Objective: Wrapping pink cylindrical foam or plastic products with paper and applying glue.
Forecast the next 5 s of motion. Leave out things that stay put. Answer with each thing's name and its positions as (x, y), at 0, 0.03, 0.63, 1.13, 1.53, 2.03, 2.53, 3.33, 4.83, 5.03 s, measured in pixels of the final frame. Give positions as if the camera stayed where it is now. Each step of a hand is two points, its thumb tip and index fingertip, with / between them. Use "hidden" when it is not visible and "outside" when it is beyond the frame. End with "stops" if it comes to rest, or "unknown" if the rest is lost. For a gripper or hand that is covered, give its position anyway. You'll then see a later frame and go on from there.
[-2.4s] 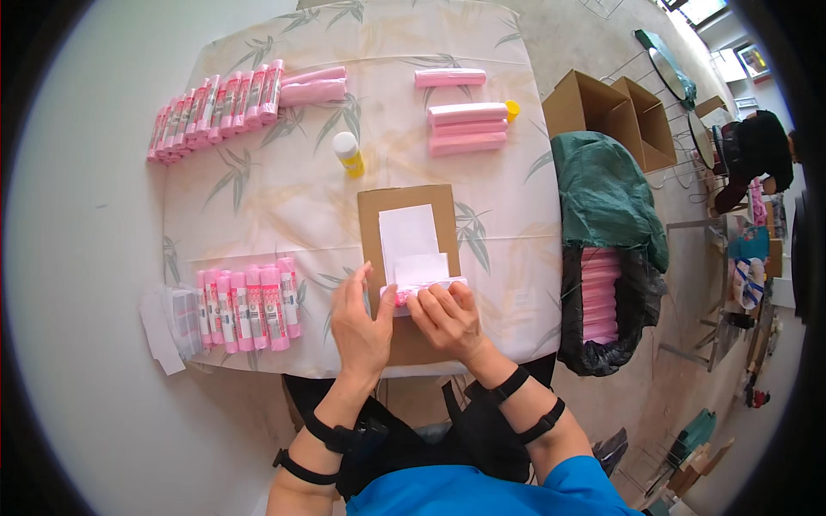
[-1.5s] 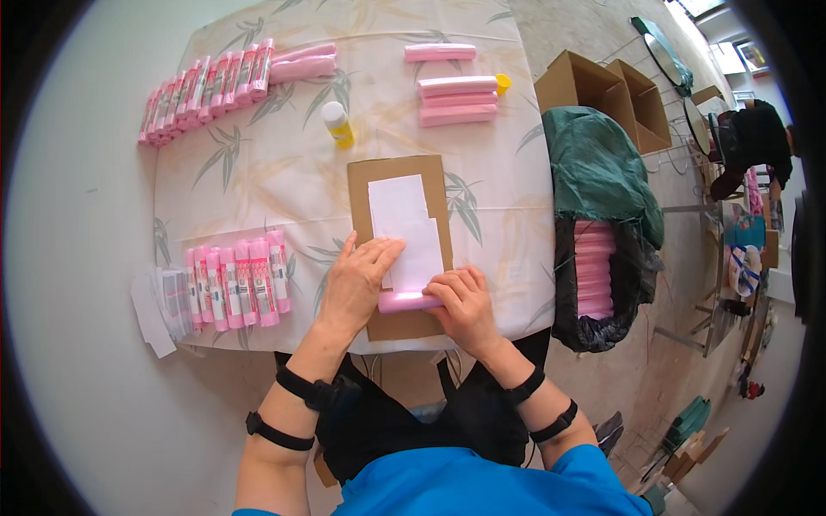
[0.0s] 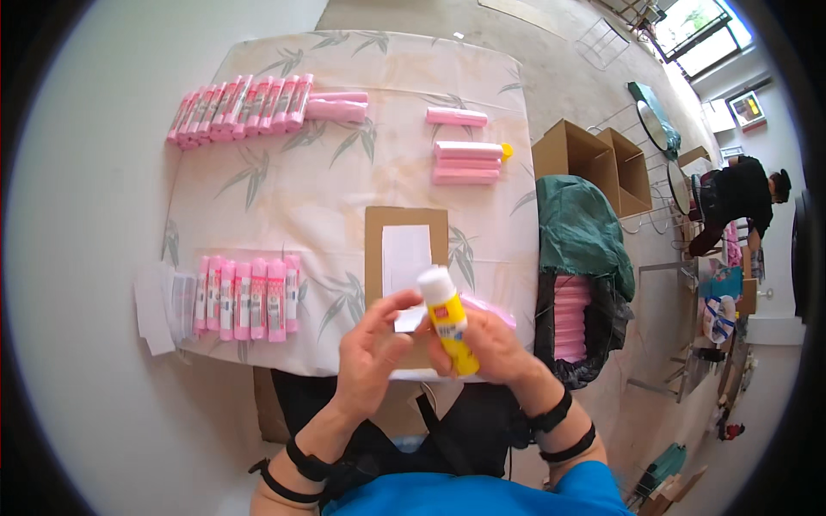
yellow glue stick: (448, 322) (447, 337) (460, 408) (479, 353) (490, 277) (461, 268) (456, 271) (461, 268) (415, 272) (446, 258)
white paper label: (410, 281) (410, 281) (410, 281) (410, 281) (419, 297) (416, 297) (414, 297) (412, 297) (404, 287) (404, 287)
left hand: (419, 334)/(409, 302) (432, 344)/(425, 312) (456, 417)/(450, 374) (458, 356)/(459, 333) (420, 335)/(417, 301) (408, 320)/(382, 288) (408, 319)/(381, 289) (399, 296)/(383, 267) (427, 331)/(411, 297) (428, 331)/(418, 296)
right hand: (459, 308)/(420, 311) (460, 336)/(423, 333) (493, 427)/(432, 443) (471, 372)/(483, 342) (489, 285)/(497, 267) (487, 271)/(464, 271) (482, 275)/(462, 276) (484, 267)/(464, 268) (410, 275)/(421, 253) (430, 270)/(442, 250)

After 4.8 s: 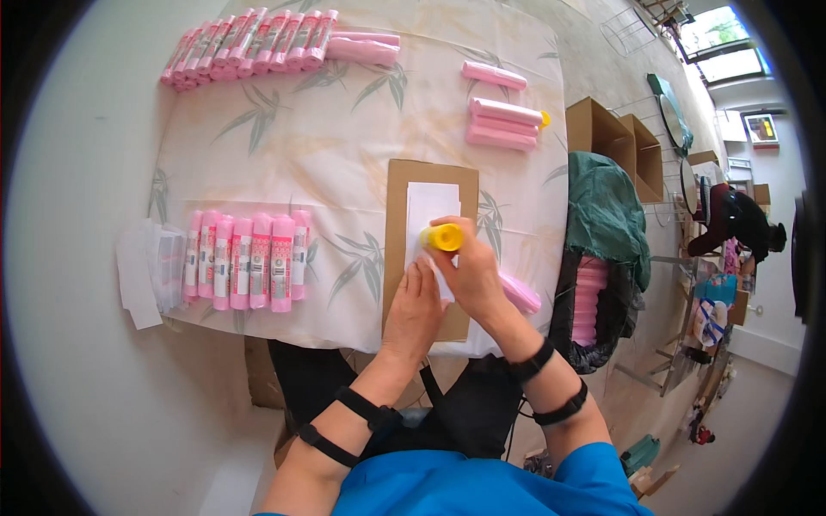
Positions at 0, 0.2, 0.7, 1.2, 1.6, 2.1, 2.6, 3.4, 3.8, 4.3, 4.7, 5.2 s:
yellow glue stick: (441, 237) (475, 225) (505, 235) (466, 244) (479, 225) (461, 242) (480, 179) (446, 182) (438, 180) (474, 202) (442, 220) (476, 202)
right hand: (434, 241)/(449, 217) (455, 236)/(471, 215) (490, 236)/(512, 217) (461, 241)/(477, 222) (463, 233)/(478, 214) (455, 242)/(471, 218) (467, 191)/(483, 176) (434, 194)/(449, 171) (423, 195)/(434, 170) (448, 212)/(461, 192) (435, 221)/(448, 199) (458, 209)/(471, 192)

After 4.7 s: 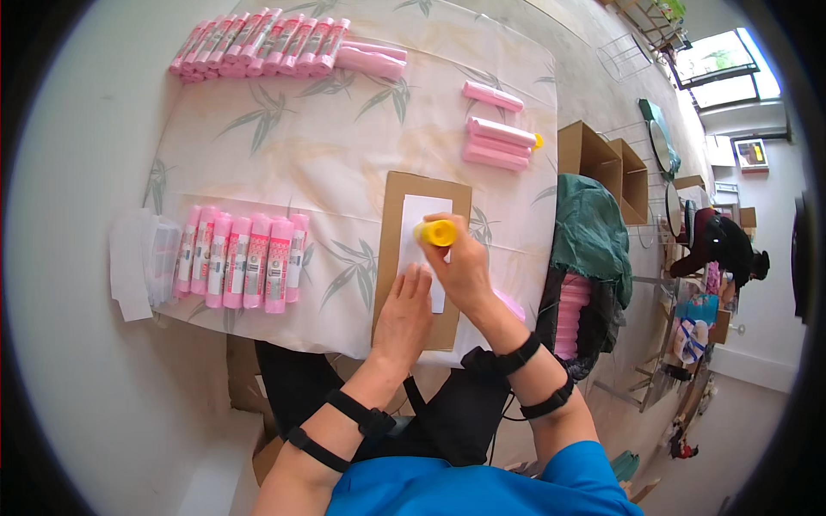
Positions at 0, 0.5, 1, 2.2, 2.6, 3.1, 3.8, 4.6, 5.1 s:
yellow glue stick: (436, 233) (470, 218) (446, 198) (469, 249) (468, 240) (478, 228) (442, 255) (422, 248) (534, 226)
left hand: (418, 305)/(426, 276) (422, 305)/(429, 275) (421, 307)/(427, 276) (422, 305)/(429, 275) (420, 306)/(425, 275) (427, 308)/(431, 273) (441, 314)/(429, 274) (437, 314)/(429, 277) (435, 305)/(428, 275)
right hand: (430, 235)/(444, 214) (451, 224)/(465, 208) (431, 205)/(448, 189) (459, 251)/(475, 232) (457, 246)/(469, 223) (467, 237)/(478, 218) (436, 262)/(444, 236) (415, 250)/(422, 225) (548, 239)/(540, 230)

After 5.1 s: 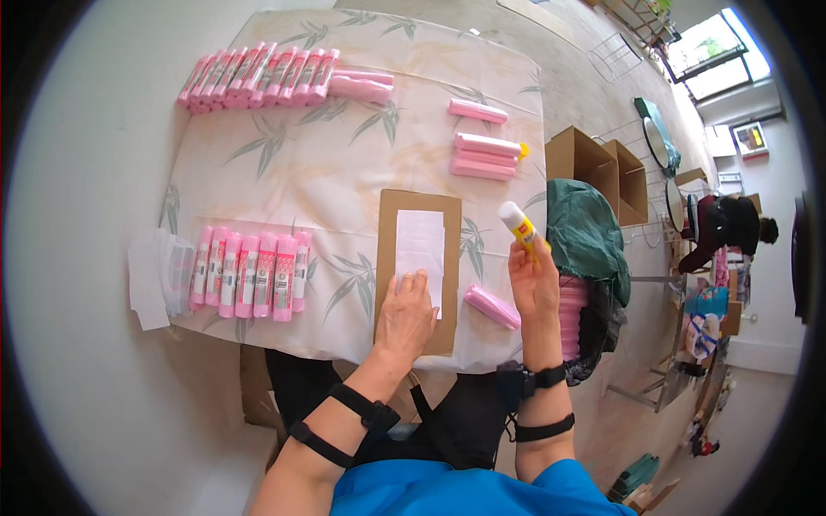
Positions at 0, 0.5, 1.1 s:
yellow glue stick: (523, 230) (498, 328) (504, 199)
right hand: (537, 241)/(530, 233) (511, 342)/(484, 310) (492, 211)/(502, 196)

